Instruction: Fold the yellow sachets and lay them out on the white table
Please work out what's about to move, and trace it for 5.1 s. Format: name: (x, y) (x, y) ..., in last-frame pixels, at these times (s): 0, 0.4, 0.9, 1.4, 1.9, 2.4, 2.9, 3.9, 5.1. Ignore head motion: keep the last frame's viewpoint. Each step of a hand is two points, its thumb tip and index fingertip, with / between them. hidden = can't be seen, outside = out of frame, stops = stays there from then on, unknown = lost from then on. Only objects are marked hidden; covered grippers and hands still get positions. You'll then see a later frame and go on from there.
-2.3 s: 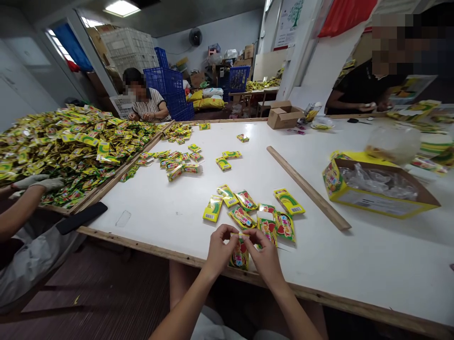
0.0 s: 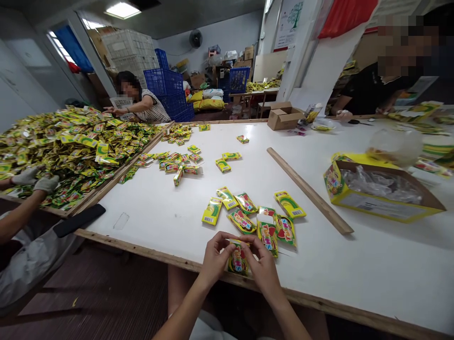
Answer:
yellow printed sachet: (212, 211) (212, 211) (212, 211) (212, 211) (212, 211) (213, 211) (230, 228) (246, 252) (238, 256)
left hand: (236, 243)/(237, 238) (235, 245)/(229, 239) (236, 245)/(231, 243) (234, 242)/(233, 240) (237, 249)/(233, 234) (225, 225)/(217, 209) (229, 241)/(222, 221) (234, 252)/(231, 256) (237, 244)/(238, 241)
right hand: (241, 241)/(240, 240) (241, 240)/(240, 242) (241, 238)/(239, 243) (242, 242)/(238, 243) (243, 251)/(239, 242) unknown

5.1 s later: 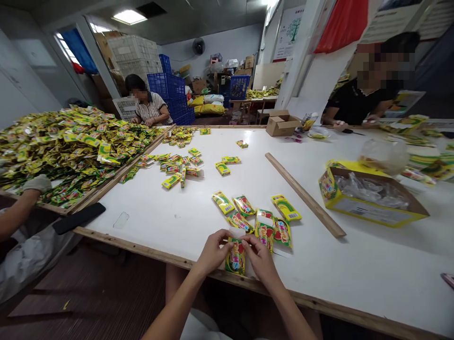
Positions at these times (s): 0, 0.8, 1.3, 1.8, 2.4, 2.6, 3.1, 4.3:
yellow printed sachet: (236, 255) (234, 255) (247, 259) hidden hidden hidden hidden hidden
yellow printed sachet: (265, 236) (265, 236) (265, 236) (265, 238) (242, 258) (243, 257) (243, 258) hidden
yellow printed sachet: (240, 222) (240, 222) (240, 222) (240, 222) (240, 222) (240, 222) (240, 222) (245, 233)
left hand: (235, 244)/(236, 240) (235, 237)/(234, 237) (234, 242)/(237, 236) (267, 235)/(263, 220) (239, 248)/(239, 244) (240, 241)/(240, 237) (242, 241)/(242, 240) (234, 225)/(234, 222)
right hand: (241, 240)/(238, 240) (238, 237)/(237, 238) (264, 256)/(260, 249) (336, 272)/(339, 266) (247, 247)/(246, 243) (249, 242)/(247, 239) (246, 242)/(245, 241) (308, 266)/(307, 256)

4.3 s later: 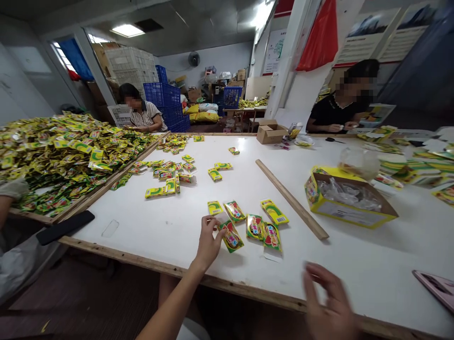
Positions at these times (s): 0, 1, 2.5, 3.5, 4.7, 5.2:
yellow printed sachet: (231, 236) (228, 260) hidden hidden hidden hidden
yellow printed sachet: (215, 208) (215, 208) (223, 225) (228, 259) (241, 262) hidden
left hand: (223, 229)/(223, 227) (229, 248)/(230, 247) (222, 228)/(220, 226) (227, 246)/(230, 247) (224, 243)/(225, 235) (179, 185)/(172, 181)
right hand: (289, 266)/(289, 258) (234, 250)/(233, 246) unknown

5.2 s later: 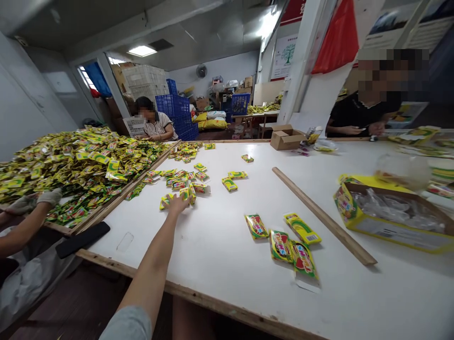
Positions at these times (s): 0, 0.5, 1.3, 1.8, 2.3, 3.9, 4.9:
yellow printed sachet: (177, 198) (206, 230) (269, 295) (271, 293) (271, 299) hidden hidden
yellow printed sachet: (188, 195) (217, 230) (224, 240) (224, 240) (224, 240) (226, 236) (255, 292)
yellow printed sachet: (167, 201) (194, 220) (203, 230) stops
left hand: (193, 196)/(186, 192) (217, 246)/(222, 229) (261, 282)/(250, 261) (259, 277)/(257, 264) (262, 275)/(261, 273) (227, 244)/(225, 228) (255, 276)/(254, 266)

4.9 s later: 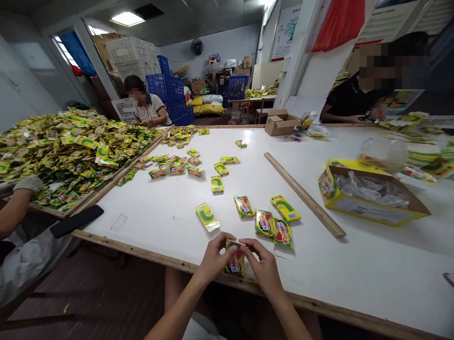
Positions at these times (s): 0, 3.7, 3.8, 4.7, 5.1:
yellow printed sachet: (265, 224) (268, 224) (266, 223) (261, 263) (260, 263)
left hand: (238, 247)/(237, 240) (271, 228)/(264, 210) (269, 231)/(262, 211) (262, 260)/(252, 241) (258, 257)/(254, 246)

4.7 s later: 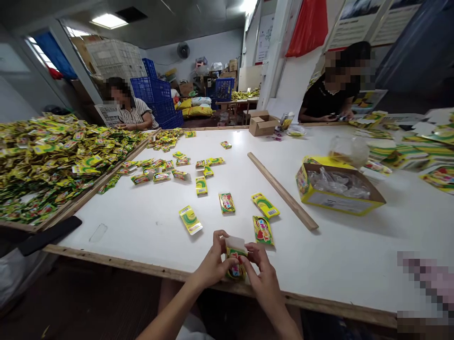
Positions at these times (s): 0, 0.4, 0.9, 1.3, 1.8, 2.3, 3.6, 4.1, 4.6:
yellow printed sachet: (190, 220) (190, 220) (190, 220) (190, 220) (190, 220) (190, 220) (190, 220) (190, 220) (203, 230)
left hand: (238, 257)/(229, 240) (234, 255)/(232, 244) (231, 252)/(233, 244) (232, 247)/(233, 246) (230, 248)/(232, 247) (230, 250)/(232, 250) (227, 258)/(225, 249) (212, 241)/(208, 228) (199, 226)/(204, 228)
right hand: (244, 254)/(245, 245) (244, 252)/(240, 247) (242, 249)/(241, 242) (238, 248)/(237, 246) (237, 246)/(237, 248) (240, 252)/(238, 251) (236, 254)/(229, 251) unknown

